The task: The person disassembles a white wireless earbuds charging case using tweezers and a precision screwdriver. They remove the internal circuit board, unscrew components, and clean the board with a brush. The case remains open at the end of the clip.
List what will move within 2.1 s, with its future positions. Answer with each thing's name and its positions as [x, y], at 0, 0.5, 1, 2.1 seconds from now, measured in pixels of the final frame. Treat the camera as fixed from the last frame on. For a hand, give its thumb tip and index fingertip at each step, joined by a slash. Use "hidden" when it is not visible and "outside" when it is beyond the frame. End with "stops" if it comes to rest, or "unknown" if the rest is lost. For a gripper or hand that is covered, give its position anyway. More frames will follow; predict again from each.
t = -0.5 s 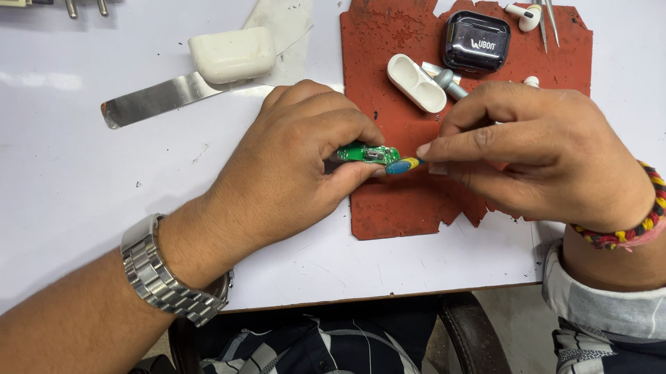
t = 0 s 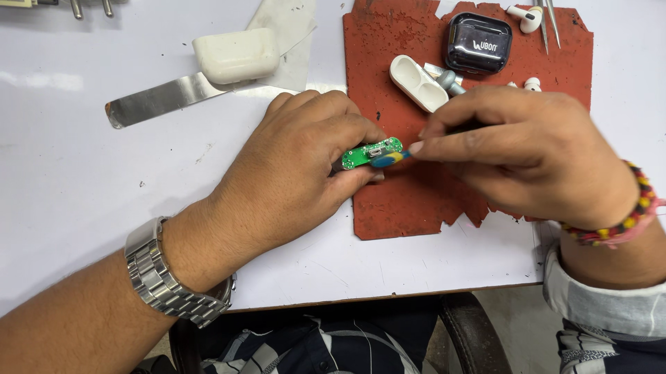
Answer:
green circuit board assembly: [371, 154] [370, 154] [369, 157] [374, 139]
blue and yellow toothbrush: [404, 155] [397, 158] [403, 147] [414, 122]
left hand: [380, 179]/[374, 153] [380, 174]/[373, 157] [382, 181]/[376, 156] [376, 160]/[361, 145]
right hand: [455, 164]/[421, 154] [451, 165]/[417, 157] [450, 162]/[426, 148] [439, 138]/[425, 114]

